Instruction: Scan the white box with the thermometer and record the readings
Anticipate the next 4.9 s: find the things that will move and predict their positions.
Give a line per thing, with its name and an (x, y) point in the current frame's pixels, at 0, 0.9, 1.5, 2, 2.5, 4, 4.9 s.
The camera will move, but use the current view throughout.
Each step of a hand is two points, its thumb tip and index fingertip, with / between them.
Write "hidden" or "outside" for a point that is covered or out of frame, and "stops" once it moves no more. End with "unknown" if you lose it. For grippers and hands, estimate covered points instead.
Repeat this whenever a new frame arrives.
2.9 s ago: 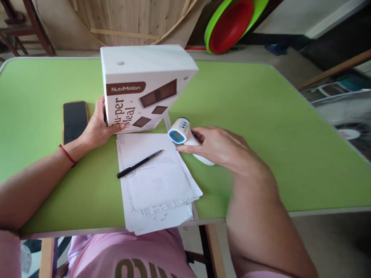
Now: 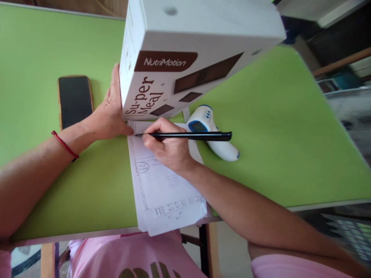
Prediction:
white NutriMotion Super Meal box: (183, 66) (183, 66) (183, 66) (183, 66) (183, 66) (174, 12) (180, 77)
white and blue infrared thermometer: (211, 134) (211, 134) (211, 134) (211, 134) (211, 134) outside (213, 152)
black pen: (184, 136) (188, 135) (190, 135) (185, 136) (198, 138) (156, 164) (156, 164)
left hand: (138, 133)/(131, 69) (136, 135)/(136, 78) (136, 134)/(134, 78) (145, 132)/(133, 74) (135, 132)/(132, 72) (155, 83)/(137, 65) (166, 113)/(147, 102)
right hand: (143, 135)/(148, 140) (148, 134)/(153, 139) (147, 133)/(152, 138) (145, 134)/(151, 139) (150, 131)/(154, 137) (286, 137)/(270, 111) (180, 161)/(173, 159)

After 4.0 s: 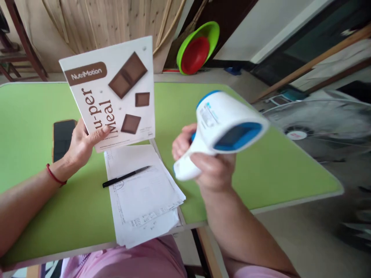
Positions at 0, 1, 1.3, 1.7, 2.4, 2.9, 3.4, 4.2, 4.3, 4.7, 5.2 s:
white NutriMotion Super Meal box: (115, 97) (130, 122) (131, 122) (130, 122) (119, 106) (121, 111) (129, 112) (133, 110) stops
white and blue infrared thermometer: (214, 133) (149, 165) (149, 165) (149, 165) (180, 146) (172, 141) (171, 147) (164, 152) stops
black pen: (126, 177) (126, 177) (126, 177) (126, 177) (126, 177) (126, 177) (126, 177) (148, 157) (142, 158) (142, 162) (140, 163)
left hand: (111, 128)/(106, 115) (124, 143)/(118, 135) (126, 144)/(120, 135) (126, 147)/(121, 135) (116, 136)/(104, 120) (115, 135)/(102, 114) (117, 150)/(102, 118) (115, 155)/(98, 109) stops
right hand: (180, 153)/(177, 138) (134, 174)/(135, 174) (134, 173)/(134, 174) (134, 173)/(135, 174) (157, 154)/(163, 151) (166, 153)/(175, 151) (162, 153)/(169, 144) (123, 161)/(127, 160) (122, 162)/(124, 160) (119, 161)/(125, 165) (119, 162)/(124, 166)

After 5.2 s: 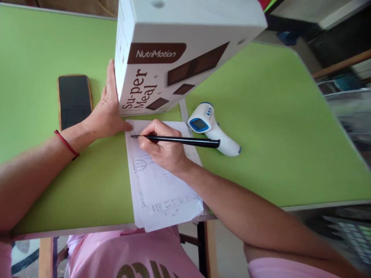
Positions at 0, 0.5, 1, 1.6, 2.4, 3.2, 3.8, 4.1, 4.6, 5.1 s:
white NutriMotion Super Meal box: (176, 59) (176, 59) (176, 59) (176, 59) (176, 59) (176, 59) (176, 59) (176, 59) (176, 59) (165, 59)
black pen: (176, 140) (177, 140) (178, 138) (178, 139) (182, 138) (180, 138) (180, 138) (180, 137) (160, 152) (147, 147)
left hand: (131, 130)/(116, 56) (128, 130)/(117, 58) (131, 129)/(116, 56) (129, 129)/(117, 58) (126, 129)/(117, 60) (132, 129)/(116, 65) (129, 129)/(121, 69) (129, 129)/(117, 64) (131, 127)/(121, 69) (132, 113)/(121, 76)
right hand: (139, 137)/(147, 143) (138, 137)/(146, 142) (141, 137)/(148, 142) (142, 136)/(149, 142) (146, 135)/(153, 141) (145, 134)/(150, 140) (143, 135)/(150, 141) (144, 134)/(150, 140) (160, 128)/(154, 130) (178, 138)/(174, 137)

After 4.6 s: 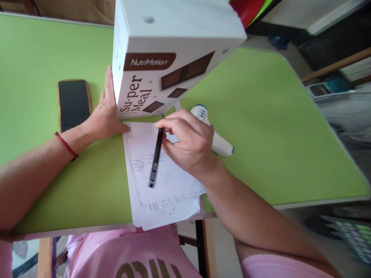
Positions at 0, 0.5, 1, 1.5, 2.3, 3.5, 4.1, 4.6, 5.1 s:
white NutriMotion Super Meal box: (168, 63) (158, 67) (151, 66) (164, 53) (169, 68) (172, 66) (157, 56) (171, 60) (168, 65)
white and blue infrared thermometer: (210, 130) (210, 130) (206, 116) hidden hidden (252, 125) (211, 114) (201, 121) (201, 123)
black pen: (157, 153) (147, 149) stops
left hand: (129, 129)/(119, 74) (130, 115)/(119, 81) (133, 110)/(116, 81) (139, 90)/(129, 88) (145, 100)/(136, 96) (151, 102)/(138, 96) (138, 97)/(116, 77) (146, 105)/(126, 73) (137, 117)/(122, 79)
right hand: (157, 130)/(151, 132) (175, 140)/(171, 139) (196, 129)/(207, 128) (168, 159)/(169, 154) (161, 149)/(162, 150) (170, 138)/(174, 130) (195, 126)/(208, 127) (189, 131)/(201, 131) (185, 131)/(193, 120)

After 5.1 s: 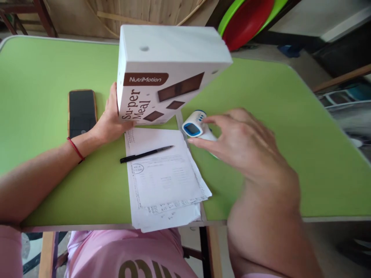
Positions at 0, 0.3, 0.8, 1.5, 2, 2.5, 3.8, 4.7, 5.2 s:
black pen: (147, 154) (144, 156) (173, 136) (168, 144) (169, 145) (171, 144) (172, 146) stops
left hand: (139, 123)/(126, 90) (134, 132)/(124, 89) (136, 131)/(123, 85) (134, 138)/(122, 80) (131, 137)/(123, 79) (131, 137)/(122, 78) (129, 138)/(125, 82) (131, 139)/(124, 78) (131, 138)/(125, 82)
right hand: (186, 137)/(194, 127) (157, 153)/(152, 159) (144, 140)/(149, 142) (140, 140)/(149, 148) (140, 141)/(149, 147) (144, 141)/(151, 147) (142, 140)/(151, 147) (146, 141)/(153, 147) (146, 141)/(152, 147)

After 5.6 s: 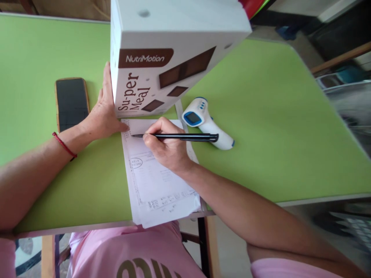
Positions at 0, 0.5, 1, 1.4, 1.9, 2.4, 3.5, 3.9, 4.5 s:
white NutriMotion Super Meal box: (166, 62) (166, 62) (163, 59) (158, 61) (155, 52) (169, 61) (166, 68) (167, 66) (169, 63)
white and blue infrared thermometer: (206, 124) (206, 124) (206, 124) (206, 124) (233, 86) hidden hidden hidden hidden
black pen: (176, 137) (181, 136) (153, 147) (143, 149) stops
left hand: (128, 130)/(119, 77) (126, 129)/(118, 75) (132, 119)/(124, 79) (136, 109)/(120, 77) (133, 100)/(113, 76) (140, 101)/(129, 95) (142, 104)/(131, 93) (142, 103)/(130, 94) (146, 99)/(134, 94)
right hand: (145, 134)/(152, 139) (148, 131)/(155, 139) (168, 134)/(162, 143) (178, 132)/(178, 124) (199, 110)/(209, 100) (164, 147)/(159, 140) (158, 138)/(161, 148) (158, 137)/(153, 134) (175, 135)/(182, 135)

